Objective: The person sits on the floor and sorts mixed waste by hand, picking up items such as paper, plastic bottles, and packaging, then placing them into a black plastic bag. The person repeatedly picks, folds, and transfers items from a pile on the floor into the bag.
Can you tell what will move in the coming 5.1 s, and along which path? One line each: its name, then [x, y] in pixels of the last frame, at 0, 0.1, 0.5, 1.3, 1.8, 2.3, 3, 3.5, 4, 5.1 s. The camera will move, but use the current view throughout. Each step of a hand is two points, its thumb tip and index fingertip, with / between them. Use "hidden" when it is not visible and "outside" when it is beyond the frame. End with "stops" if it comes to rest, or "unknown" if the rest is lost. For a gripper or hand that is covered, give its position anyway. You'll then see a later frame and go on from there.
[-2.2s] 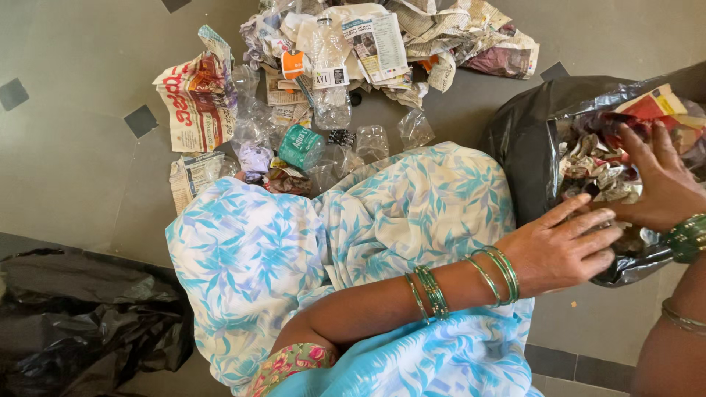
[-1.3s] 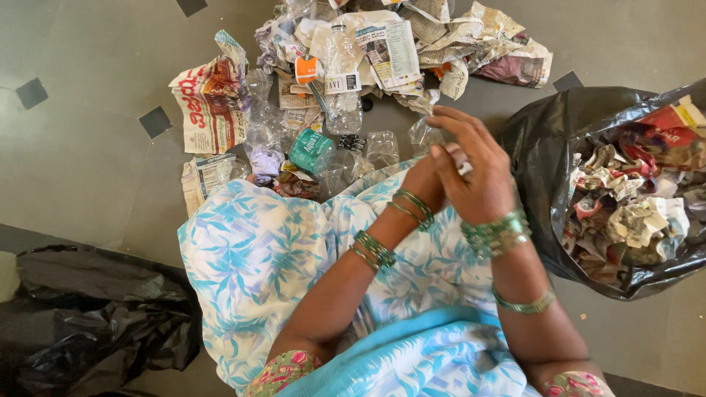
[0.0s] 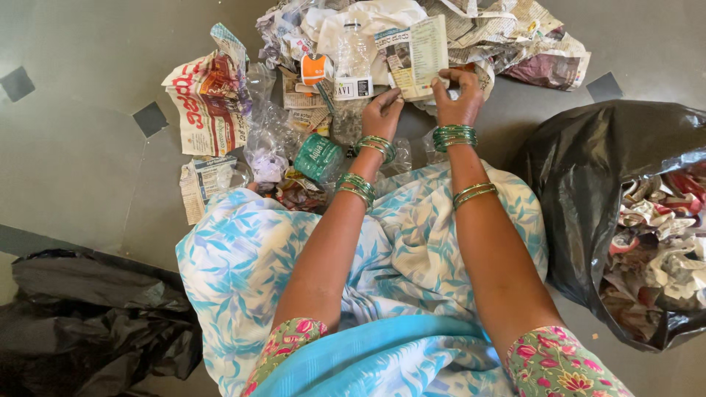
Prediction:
flat printed newspaper clipping: [417, 57] [420, 60] [428, 100] [394, 193] [627, 296] outside hidden hidden hidden hidden
open black plastic bag of paper waste: [629, 218] [629, 218] [629, 218] [629, 218] [629, 218] [629, 218] [652, 206] [645, 204] [662, 216] [657, 219]
left hand: [400, 101]/[398, 90] [398, 102]/[398, 92] [388, 125]/[383, 113] [373, 152]/[396, 150] [530, 209]/[554, 181] [619, 321]/[678, 301] [605, 275]/[620, 270] [594, 267]/[610, 261] [598, 269]/[618, 255] [598, 259]/[625, 203]
right hand: [437, 81]/[445, 76] [441, 81]/[450, 78] [447, 109]/[457, 101] [380, 193]/[379, 157] [603, 221]/[598, 220] outside [592, 219]/[615, 164] [591, 223]/[611, 184] [642, 236]/[681, 171] [642, 246]/[693, 175]

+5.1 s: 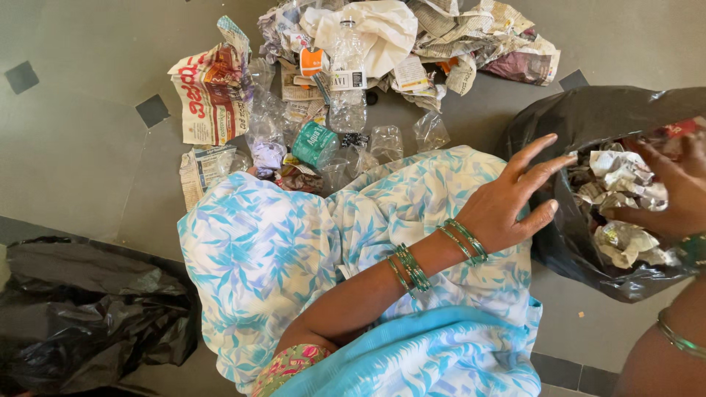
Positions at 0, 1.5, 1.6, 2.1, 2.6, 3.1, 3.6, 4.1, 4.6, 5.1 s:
newspaper scrap with yellow and maroon print: [409, 74] [403, 79] [402, 83] [372, 113] [344, 120] [354, 121] [354, 109] [355, 115] [360, 125] [367, 124]
open black plastic bag of paper waste: [612, 190] [585, 188] stops
left hand: [554, 208]/[571, 156] [393, 88]/[396, 89] [392, 94]/[390, 91] [363, 118]/[359, 113] [335, 133]/[338, 124] [330, 119]/[338, 115] [339, 117]/[332, 103] [360, 132]/[350, 119] [357, 146]/[343, 119] [352, 137]/[353, 141]
right hand: [600, 213]/[638, 148] [401, 111]/[407, 93] [399, 107]/[402, 94] [368, 160]/[363, 151] [362, 135]/[361, 115] [359, 123]/[363, 116] [366, 112]/[374, 103] [366, 123]/[373, 110] [359, 137]/[362, 119] [379, 116]/[381, 107]

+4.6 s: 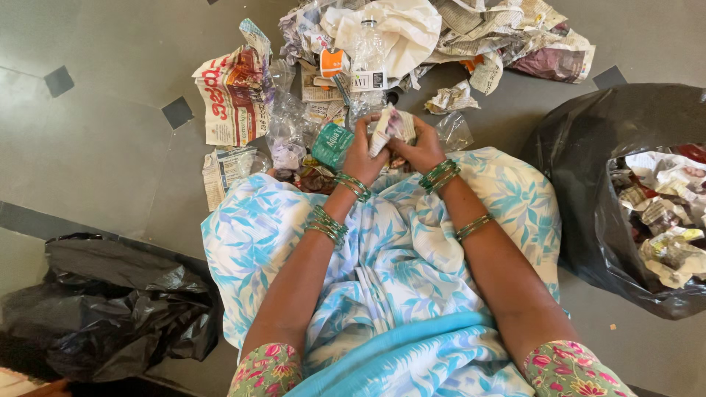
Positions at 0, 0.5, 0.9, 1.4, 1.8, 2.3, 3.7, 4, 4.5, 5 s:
newspaper scrap with yellow and maroon print: [392, 128] [399, 126] [391, 129] [399, 124] [388, 142] [578, 150] hidden hidden hidden hidden
open black plastic bag of paper waste: [629, 198] [629, 198] [629, 198] [629, 198] [629, 198] [629, 198] [665, 181] [666, 181] [674, 193] [675, 198]
left hand: [387, 148]/[373, 121] [383, 139]/[382, 142] [387, 148]/[386, 145] [386, 143]/[386, 126] [391, 132]/[405, 130] [564, 148]/[599, 146] [642, 259]/[656, 260] [629, 249]/[647, 249] [654, 262]/[665, 221] [614, 192]/[598, 167]
right hand: [390, 140]/[393, 121] [411, 118]/[413, 108] [395, 141]/[401, 104] [410, 128]/[415, 110] [399, 162]/[395, 135] [594, 159]/[585, 173] [600, 218]/[600, 173] [606, 218]/[606, 181] [652, 225]/[678, 162] [670, 207]/outside

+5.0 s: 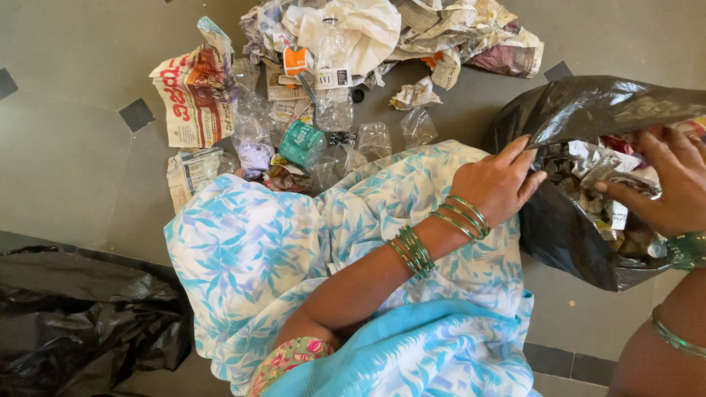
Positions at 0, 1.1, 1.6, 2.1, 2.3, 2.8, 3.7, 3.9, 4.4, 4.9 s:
small crumpled whitish paper scrap: [415, 95] [407, 102] [404, 91] [402, 100] [404, 119] [459, 149] hidden hidden hidden hidden
open black plastic bag of paper waste: [602, 180] [599, 183] [599, 183] [599, 183] [599, 183] [599, 183] [621, 187] [614, 182] [595, 175] [601, 181]
left hand: [547, 174]/[533, 152] [412, 119]/[405, 103] [391, 106]/[385, 100] [377, 111]/[378, 103] [389, 111]/[388, 102] [465, 129]/[460, 147] [578, 260]/[582, 260] [573, 263]/[577, 263] [560, 260]/[569, 257] [556, 271]/[575, 239]
right hand: [598, 187]/[641, 134] [417, 114]/[417, 102] [418, 94]/[424, 91] [428, 108]/[432, 85] [434, 113]/[433, 92] [481, 132]/[468, 152] [580, 208]/[608, 154] [556, 219]/[573, 149] [531, 203]/[545, 150] [571, 222]/[585, 171]

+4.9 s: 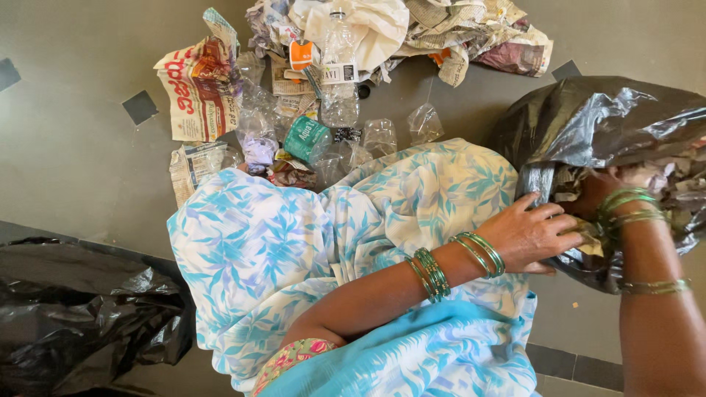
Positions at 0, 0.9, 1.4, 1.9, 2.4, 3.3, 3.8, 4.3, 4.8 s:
long crumpled newspaper piece: [457, 44] [457, 44] [451, 42] [433, 54] [380, 76] [353, 83] [332, 99] [336, 114] [345, 117]
open black plastic bag of paper waste: [604, 179] [580, 178] stops
left hand: [555, 270]/[576, 238] [471, 136]/[467, 98] [420, 95]/[412, 83] [400, 77]/[401, 73] [365, 106]/[362, 89] [316, 91]/[308, 70] [313, 84]/[329, 83] [330, 105]/[349, 104] [330, 111]/[353, 102]
right hand: [572, 219]/[588, 167] [455, 97]/[461, 62] [427, 92]/[441, 66] [406, 89]/[408, 90] [374, 110]/[372, 118] [379, 92]/[393, 55] [325, 122]/[323, 102] [319, 115]/[318, 106] [347, 95]/[342, 88]

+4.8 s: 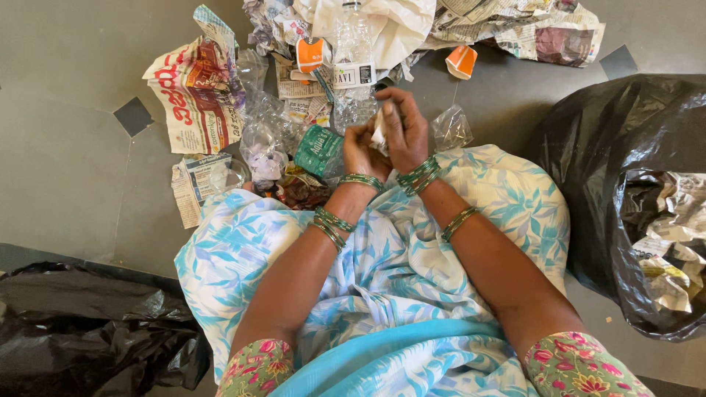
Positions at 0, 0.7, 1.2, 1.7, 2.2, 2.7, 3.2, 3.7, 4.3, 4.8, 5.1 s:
long crumpled newspaper piece: [381, 131] [365, 140] [491, 178] outside hidden hidden hidden hidden hidden hidden hidden
open black plastic bag of paper waste: [634, 202] [634, 202] [634, 202] [634, 202] [683, 192] [670, 184] [662, 184] [675, 197] [662, 192] stops
left hand: [362, 122]/[386, 112] [357, 128]/[374, 123] [429, 122]/[477, 90] [647, 303]/[689, 260] [599, 251]/[613, 247] [606, 248]/[603, 246] [635, 250]/[637, 213] [593, 202]/[588, 161] [524, 160]/[522, 129] [458, 116]/[446, 96] [451, 117]/[439, 98]
right hand: [384, 110]/[379, 103] [361, 146]/[355, 120] [464, 165]/[472, 153] [696, 186]/outside [606, 222]/[629, 158] [599, 209]/[593, 170] [621, 213]/[655, 143] [656, 193]/outside [509, 121]/[515, 80] [479, 55]/[501, 20] [487, 46]/[508, 23]

